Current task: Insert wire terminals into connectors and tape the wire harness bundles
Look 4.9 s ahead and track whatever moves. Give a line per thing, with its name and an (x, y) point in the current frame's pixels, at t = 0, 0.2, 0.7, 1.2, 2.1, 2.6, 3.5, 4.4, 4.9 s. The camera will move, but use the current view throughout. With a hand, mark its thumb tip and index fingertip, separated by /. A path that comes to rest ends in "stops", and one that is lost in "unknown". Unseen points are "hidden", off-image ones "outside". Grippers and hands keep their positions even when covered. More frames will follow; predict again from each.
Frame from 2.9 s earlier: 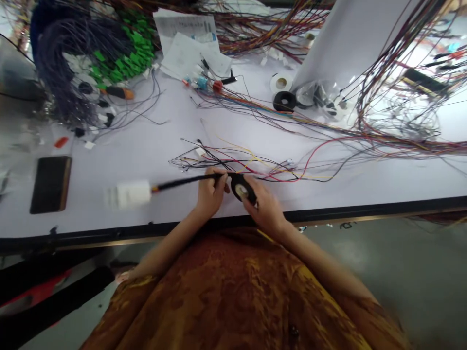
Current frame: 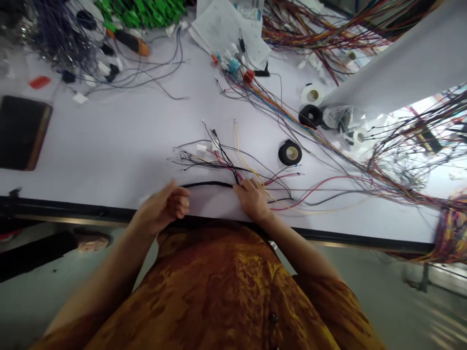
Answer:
left hand: (181, 179)/(191, 193) (192, 195)/(194, 183) (202, 184)/(213, 181) (228, 192)/(222, 192) (239, 190)/(241, 179) (208, 180)/(207, 165) (211, 187)/(216, 190) (190, 166)/(199, 164) (187, 166)/(196, 166)
right hand: (237, 189)/(231, 188) (240, 190)/(237, 177) (244, 191)/(240, 187) (245, 191)/(243, 186) (255, 184)/(257, 183) (247, 180)/(252, 162) (235, 181)/(232, 182) (237, 177)/(236, 177) (211, 168)/(209, 168)

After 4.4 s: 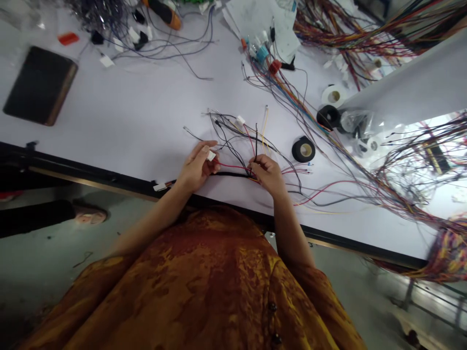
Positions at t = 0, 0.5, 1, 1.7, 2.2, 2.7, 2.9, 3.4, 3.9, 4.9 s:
wire harness with white connectors: (248, 175) (242, 170) (233, 166) (237, 167) (244, 171) (246, 173) (243, 173) (253, 171) (258, 179) (248, 167)
left hand: (209, 144)/(216, 145) (206, 143)/(213, 146) (205, 144)/(209, 146) (211, 149)/(211, 148) (220, 160)/(219, 158) (222, 161)/(220, 158) (220, 161)/(218, 157) (213, 151)/(208, 156) (210, 152)/(207, 147) (251, 179)/(246, 179)
right hand: (251, 164)/(249, 164) (229, 149)/(226, 150) (223, 152)/(225, 157) (224, 154)/(228, 161) (225, 160)/(228, 167) (224, 160)/(227, 167) (224, 161)/(222, 167) (240, 166)/(238, 157) (238, 169)/(231, 168) (285, 101)/(280, 101)

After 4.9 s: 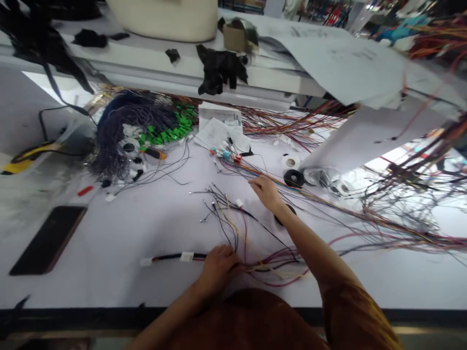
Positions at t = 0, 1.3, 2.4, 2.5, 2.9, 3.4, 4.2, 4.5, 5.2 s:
wire harness with white connectors: (233, 261) (237, 258) (243, 263) (242, 263) (240, 262) (240, 262) (232, 270) (240, 272) (241, 269)
thin dark wire with terminal: hidden hidden (324, 210) (316, 206) (294, 190) (300, 229) (257, 272) (263, 271) (264, 273)
left hand: (243, 265)/(239, 265) (239, 262)/(237, 263) (234, 265)/(236, 255) (231, 258)/(235, 248) (235, 175)/(238, 162) (228, 189)/(228, 180) (188, 263)/(187, 256) (190, 257)/(190, 256) (191, 250)/(193, 253)
right hand: (251, 184)/(247, 184) (251, 175)/(249, 178) (312, 203)/(309, 197) (305, 199)/(302, 193) (279, 179)/(277, 181) (284, 233)/(279, 229) (192, 247)/(192, 253) (210, 258)/(209, 262) (212, 254)/(213, 258)

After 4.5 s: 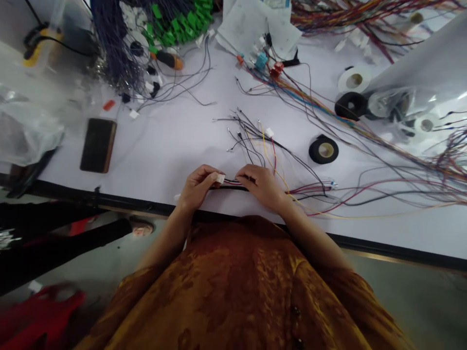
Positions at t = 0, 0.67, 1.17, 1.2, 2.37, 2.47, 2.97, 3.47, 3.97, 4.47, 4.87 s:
black tape roll: (323, 150) (323, 150) (323, 150) (323, 150) (323, 150) (323, 150) (323, 150) (323, 150) (323, 150) (316, 150) (250, 172)
thin dark wire with terminal: (292, 195) (293, 197) (291, 196) (291, 196) (283, 197) (282, 197) (281, 197) (283, 196) hidden hidden hidden
left hand: (218, 173)/(218, 175) (219, 168)/(220, 172) (218, 171)/(218, 173) (218, 171)/(218, 174) (222, 176)/(220, 177) (222, 177)/(221, 178) (221, 176)/(220, 177) (216, 173)/(216, 175) (224, 172)/(222, 167) (229, 171)/(225, 164) (229, 171)/(227, 165)
right hand: (237, 177)/(236, 182) (239, 175)/(240, 179) (237, 176)/(235, 179) (236, 176)/(235, 179) (231, 181)/(230, 187) (229, 181)/(229, 187) (228, 180)/(229, 186) (230, 177)/(230, 183) (250, 183)/(246, 184) (320, 150)/(327, 144) (252, 164)/(246, 158)

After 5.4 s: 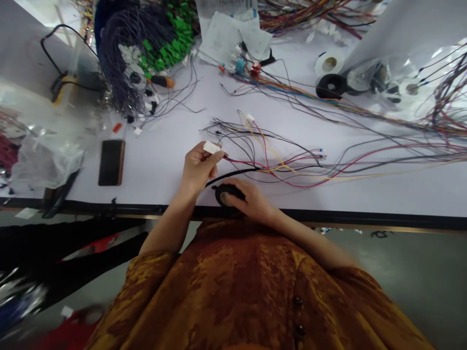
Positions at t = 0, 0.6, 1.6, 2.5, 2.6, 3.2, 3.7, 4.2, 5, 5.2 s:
black tape roll: (229, 195) (241, 167) (235, 161) (237, 173) (235, 168) (260, 152) (252, 177) (254, 180) (256, 184) (248, 185)
wire harness with white connectors: (257, 169) (258, 170) (267, 164) (263, 166) (265, 165) (264, 173) (271, 173) (266, 173) stops
left hand: (224, 152)/(220, 149) (228, 152)/(224, 148) (238, 159)/(231, 151) (235, 147)/(226, 151) (237, 149)/(230, 153) (234, 160)/(231, 157) (253, 150)/(243, 155) (250, 171)/(249, 174) (254, 159)/(250, 162) (257, 158)/(253, 162)
right hand: (231, 190)/(225, 180) (239, 165)/(234, 156) (242, 157)/(244, 149) (246, 188)/(243, 167) (247, 182)/(242, 168) (261, 147)/(260, 140) (253, 184)/(258, 162) unknown

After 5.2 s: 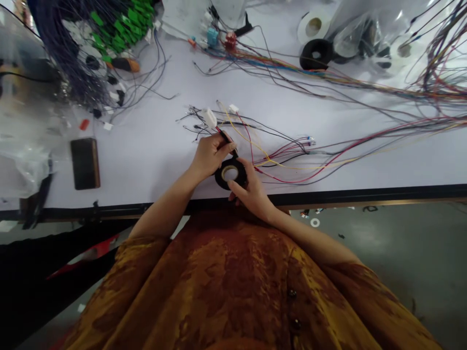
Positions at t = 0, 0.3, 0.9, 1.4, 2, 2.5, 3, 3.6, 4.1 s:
black tape roll: (231, 174) (229, 153) (231, 150) (229, 147) (256, 161) (235, 174) (221, 155) (247, 161) (244, 162)
wire harness with white connectors: (250, 162) (247, 164) (240, 168) (239, 166) (242, 163) (246, 162) (243, 164) (241, 161) (237, 162)
left hand: (236, 144)/(233, 150) (236, 154)/(237, 154) (228, 168)/(229, 170) (226, 167)/(228, 169) (233, 158)/(235, 161) (240, 151)/(241, 154) (239, 177)/(245, 169) (233, 162)/(236, 160) (234, 162)/(233, 162)
right hand: (226, 182)/(233, 160) (236, 170)/(234, 160) (242, 142)/(243, 129) (234, 141)/(230, 132) (257, 162)/(261, 146) (226, 184)/(234, 159) (231, 152)/(228, 147) (252, 158)/(240, 145) (236, 170)/(236, 158)

